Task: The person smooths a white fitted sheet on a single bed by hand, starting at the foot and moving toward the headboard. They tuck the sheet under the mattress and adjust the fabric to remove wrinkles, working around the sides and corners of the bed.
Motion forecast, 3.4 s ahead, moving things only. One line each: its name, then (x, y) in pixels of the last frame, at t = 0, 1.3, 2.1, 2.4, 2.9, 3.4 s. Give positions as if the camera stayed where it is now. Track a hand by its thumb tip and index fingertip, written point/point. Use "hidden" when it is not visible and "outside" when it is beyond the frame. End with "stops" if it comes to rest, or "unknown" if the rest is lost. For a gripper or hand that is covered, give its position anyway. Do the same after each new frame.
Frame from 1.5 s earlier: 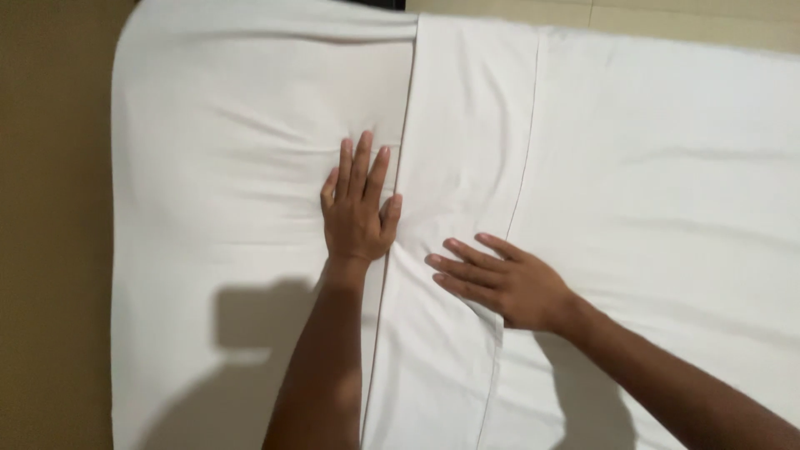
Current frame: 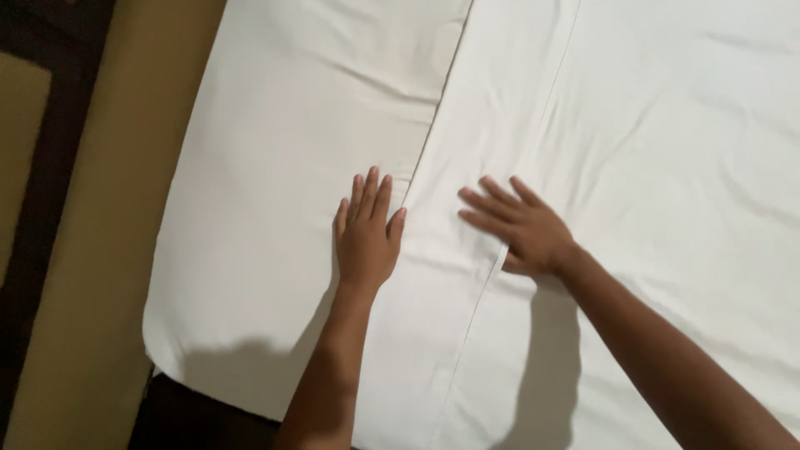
white bed sheet: (588, 225) (623, 270) (614, 277) (623, 274) (618, 278) (581, 225)
left hand: (403, 213)/(387, 178) (357, 290)/(353, 259) (410, 313)/(380, 279) (422, 310)/(400, 275) (419, 309)/(401, 271) (411, 317)/(396, 285)
right hand: (504, 259)/(457, 207) (427, 361)/(404, 328) (426, 329)/(407, 285) (476, 262)/(464, 219) (451, 354)/(435, 313) (449, 325)/(438, 282)

